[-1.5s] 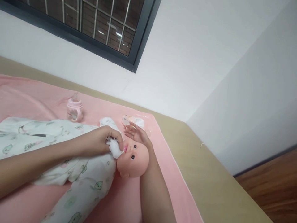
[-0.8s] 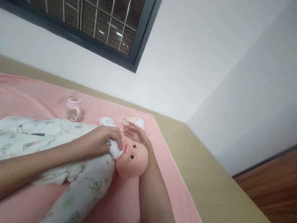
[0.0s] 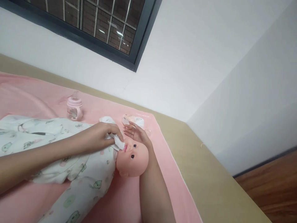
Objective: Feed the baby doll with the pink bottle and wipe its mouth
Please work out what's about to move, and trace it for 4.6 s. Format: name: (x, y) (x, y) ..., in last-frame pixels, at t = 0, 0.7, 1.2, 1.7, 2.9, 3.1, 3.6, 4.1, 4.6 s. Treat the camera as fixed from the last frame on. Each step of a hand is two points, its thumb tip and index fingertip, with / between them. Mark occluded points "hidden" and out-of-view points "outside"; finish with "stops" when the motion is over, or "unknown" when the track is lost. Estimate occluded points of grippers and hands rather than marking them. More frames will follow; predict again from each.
white wipe: (117, 142) (120, 142) (121, 144) (121, 147) (120, 144) (120, 146) (118, 143) (122, 140) (124, 138)
left hand: (109, 141)/(122, 143) (113, 139)/(124, 142) (122, 141)/(126, 145) (124, 148)/(126, 149) (123, 145)/(115, 148) (121, 148)/(118, 150) (119, 143)/(122, 146) (118, 140)/(126, 144) (124, 138)/(128, 139)

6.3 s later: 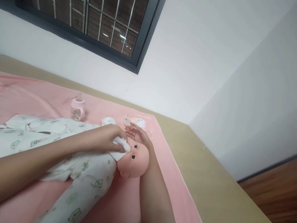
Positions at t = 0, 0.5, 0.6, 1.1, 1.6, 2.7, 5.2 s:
white wipe: (121, 147) (120, 143) (120, 142) (125, 140) (126, 145) (117, 122) (135, 120)
left hand: (123, 149)/(123, 151) (122, 145)/(122, 146) (122, 143)/(122, 144) (126, 139)/(129, 141) (128, 145)/(129, 147) (122, 117)/(122, 114) (86, 105)/(80, 98)
right hand: (135, 127)/(131, 124) (134, 128)/(131, 124) (134, 128)/(131, 124) (134, 127)/(131, 124) (135, 127)/(132, 124) (128, 122)/(120, 125) (146, 134)/(156, 128)

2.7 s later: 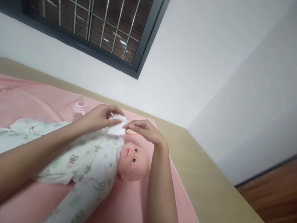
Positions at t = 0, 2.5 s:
white wipe: (118, 126) (134, 123)
left hand: (124, 121)/(124, 119) (88, 109)/(82, 102)
right hand: (130, 127)/(122, 129) (145, 137)/(154, 132)

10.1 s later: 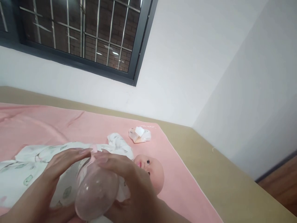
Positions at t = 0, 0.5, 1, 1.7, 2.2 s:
pink baby bottle: (90, 172) (81, 130) (73, 127) (71, 130) (72, 130)
clear bottle cap: (97, 192) (161, 125) (157, 145) stops
left hand: (82, 190)/(86, 153) (85, 135)/(81, 115) (77, 130)/(71, 119) (75, 131)/(67, 123) unknown
right hand: outside/(99, 164) (152, 131)/(163, 117) (155, 146)/(160, 141) (156, 149)/(162, 140) (155, 147)/(163, 140)

